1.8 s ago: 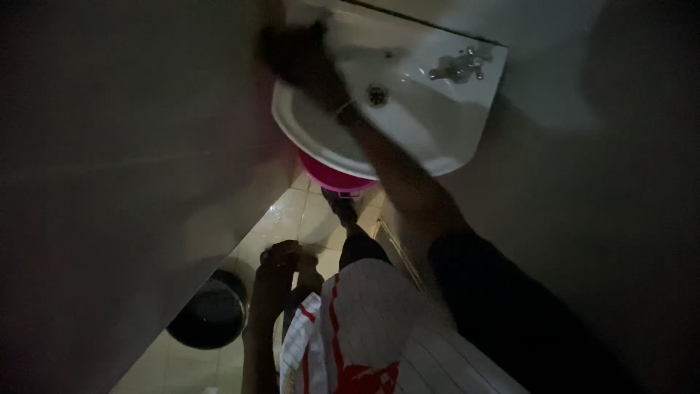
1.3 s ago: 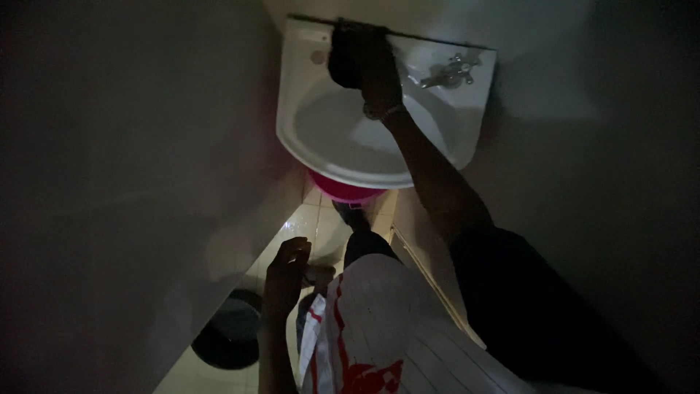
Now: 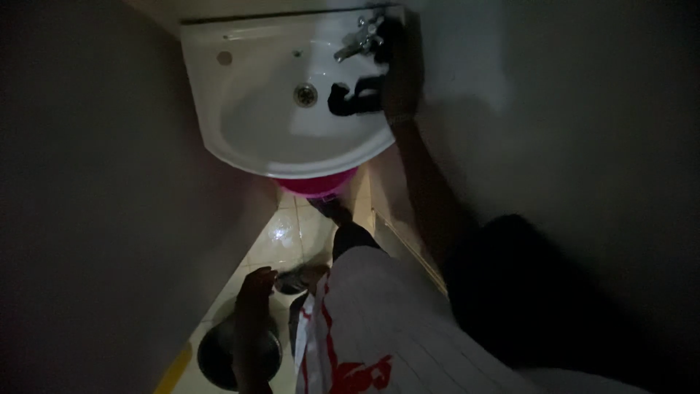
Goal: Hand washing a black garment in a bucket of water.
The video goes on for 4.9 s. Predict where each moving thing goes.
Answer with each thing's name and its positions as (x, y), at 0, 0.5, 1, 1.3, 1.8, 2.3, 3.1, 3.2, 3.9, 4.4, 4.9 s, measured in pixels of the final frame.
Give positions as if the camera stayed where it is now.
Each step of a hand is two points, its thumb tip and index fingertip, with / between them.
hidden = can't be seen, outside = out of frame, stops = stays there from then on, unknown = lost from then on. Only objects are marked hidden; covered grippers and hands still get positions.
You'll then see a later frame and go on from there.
black cloth garment: (366, 88) (322, 125) (319, 111) (308, 92) (318, 143) (322, 158) (302, 64) (312, 38) (346, 95) (405, 117) (398, 217)
left hand: (292, 262)/(289, 252) (305, 223)/(299, 212) (289, 238)/(284, 230) (302, 236)/(296, 226) (339, 223)/(328, 209) (322, 240)/(309, 230) (302, 285)/(292, 278) (304, 288)/(295, 281) (330, 282)/(323, 271) (332, 294)/(326, 284) (366, 324)/(361, 313)
right hand: (380, 119)/(384, 98) (331, 143)/(329, 125) (331, 134)/(327, 121) (310, 117)/(313, 113) (320, 151)/(320, 140) (327, 168)/(326, 154) (307, 71)/(312, 47) (325, 38)/(330, 30) (357, 121)/(358, 115) (398, 129)/(400, 115) (396, 222)/(394, 214)

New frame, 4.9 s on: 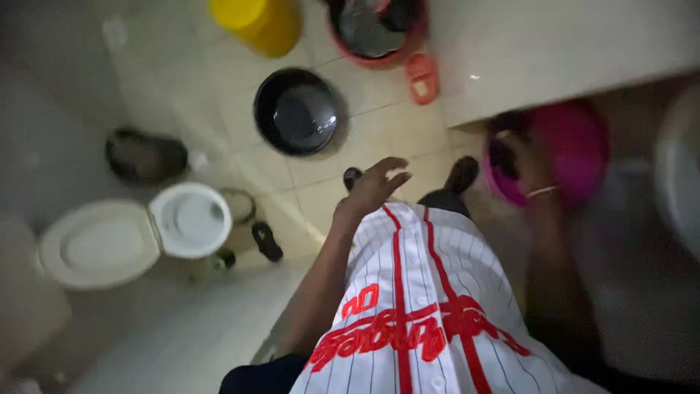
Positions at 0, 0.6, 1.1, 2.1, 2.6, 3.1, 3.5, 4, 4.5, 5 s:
black cloth garment: (505, 142) (382, 183) (356, 202) (331, 96) (319, 63) (262, 86) (292, 128) (353, 21) (277, 150) (298, 179)
left hand: (406, 178)/(403, 168) (394, 196)/(383, 172) (375, 214)/(374, 202) (302, 84)/(295, 83) (280, 103)/(264, 81) (308, 105)/(290, 73) (315, 106)/(281, 99) (302, 109)/(271, 56) (208, 111)/(227, 52) (297, 72)/(306, 59)
right hand: (503, 144)/(502, 137) (388, 162)/(384, 161) (368, 212)/(343, 190) (310, 109)/(322, 107) (339, 86)/(313, 93) (247, 97)/(237, 61) (284, 156)/(259, 135) outside (273, 154)/(250, 135) (282, 202)/(252, 182)

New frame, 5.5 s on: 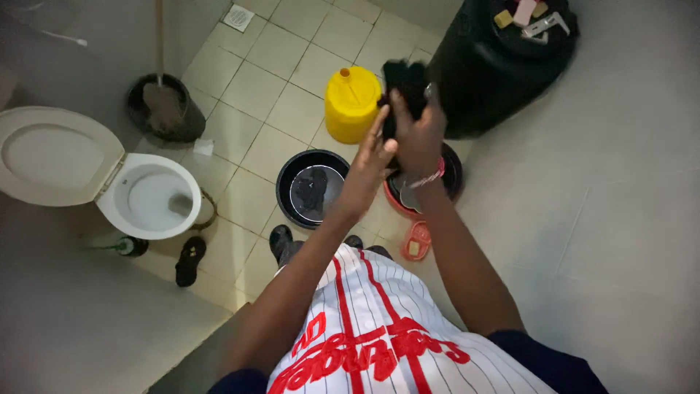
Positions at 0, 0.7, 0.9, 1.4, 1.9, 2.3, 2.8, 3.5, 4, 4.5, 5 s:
black cloth garment: (402, 93) (404, 164) (369, 131) (369, 213) (342, 165) (372, 189) (335, 205) (386, 153) (369, 189) (343, 151) (342, 144)
left hand: (390, 146)/(382, 116) (412, 191)/(412, 164) (379, 141)/(371, 135) (357, 160)/(385, 153) (307, 141)/(343, 127) (374, 168)/(372, 155) (318, 140)/(345, 147) (314, 148)/(345, 140) (353, 171)/(376, 172) (301, 149)/(307, 118) (333, 137)/(339, 107)
right hand: (392, 98)/(415, 81) (394, 176)/(387, 158) (359, 175)/(362, 159) (420, 120)/(362, 98) (412, 159)/(394, 161) (405, 152)/(363, 147) (319, 212)/(327, 177) (408, 134)/(391, 126) (363, 181)/(373, 162) (376, 176)/(377, 144) (344, 178)/(343, 171)

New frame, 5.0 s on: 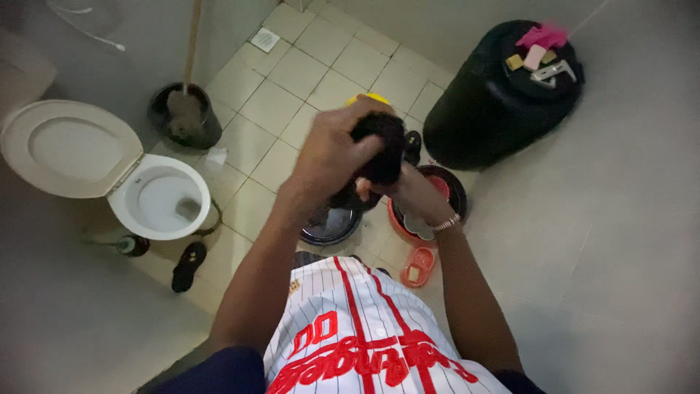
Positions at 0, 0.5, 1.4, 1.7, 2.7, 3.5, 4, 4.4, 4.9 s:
black cloth garment: (378, 151) (362, 147) (394, 141) (418, 146) (392, 199) (409, 198) (372, 200) (366, 212) (347, 208)
left hand: (378, 142)/(387, 115) (291, 146)/(294, 139) (397, 179)/(376, 118) (376, 174)/(378, 160) (416, 200)/(413, 183) (371, 156)/(386, 158) (356, 177)/(389, 177) (369, 202)/(382, 186) (353, 212)/(359, 216)
right hand: (372, 185)/(371, 178) (467, 138)/(455, 132) (423, 98)/(414, 87) (614, 127)/(591, 118) (370, 237)/(379, 209) (441, 156)/(423, 167) (364, 184)/(373, 166) (362, 182)/(370, 168) (389, 237)/(383, 209)

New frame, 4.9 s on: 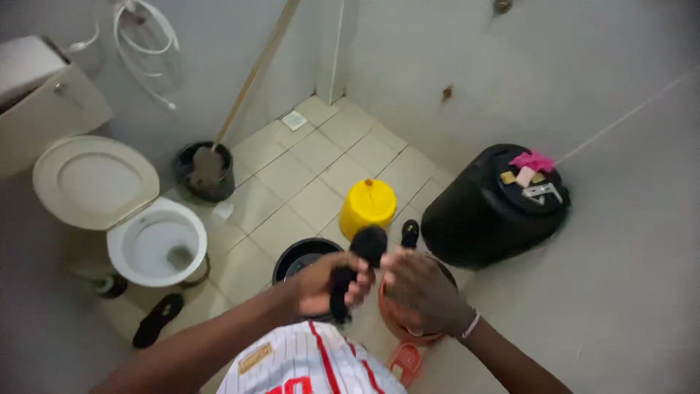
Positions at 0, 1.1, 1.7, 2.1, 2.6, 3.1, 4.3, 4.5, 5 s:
black cloth garment: (357, 263) (405, 175) (406, 213) (389, 204) (366, 228) (354, 227) (415, 325) (375, 311) (372, 327)
left hand: (362, 267)/(366, 272) (395, 191)/(392, 178) (391, 208)/(398, 196) (399, 211)/(395, 202) (347, 212)/(347, 211) (361, 239)/(350, 249) (416, 345)/(400, 353) (376, 335)/(360, 331) (364, 330)/(364, 325)
right hand: (389, 298)/(389, 269) (397, 204)/(402, 209) (406, 206)/(406, 214) (403, 208)/(398, 219) (383, 211)/(381, 219) (387, 272)/(382, 268) (411, 302)/(414, 299) (376, 309)/(377, 299) (372, 332)/(374, 327)

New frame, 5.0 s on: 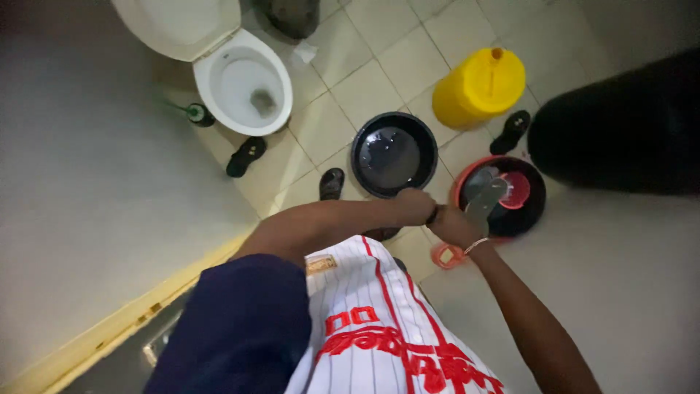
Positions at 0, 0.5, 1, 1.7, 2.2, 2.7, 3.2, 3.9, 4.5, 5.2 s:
black cloth garment: (433, 216) (434, 175) (471, 201) (538, 318) (478, 207) (470, 170) (490, 148) (489, 171) (511, 229) (659, 281)
left hand: (424, 216)/(424, 211) (437, 188)/(429, 181) (477, 192)/(481, 215) (537, 306)/(508, 302) (471, 231)/(465, 231) (452, 180)/(453, 169) (485, 141)/(482, 129) (478, 157)/(483, 150) (502, 212)/(503, 189) (270, 87)/(277, 75)
right hand: (433, 220)/(435, 217) (436, 202)/(432, 196) (444, 223)/(497, 202) (549, 289)/(568, 292) (498, 218)/(494, 207) (461, 184)/(463, 172) (479, 160)/(486, 167) (488, 182)/(498, 199) (515, 237)/(504, 228) (570, 290)/(572, 285)

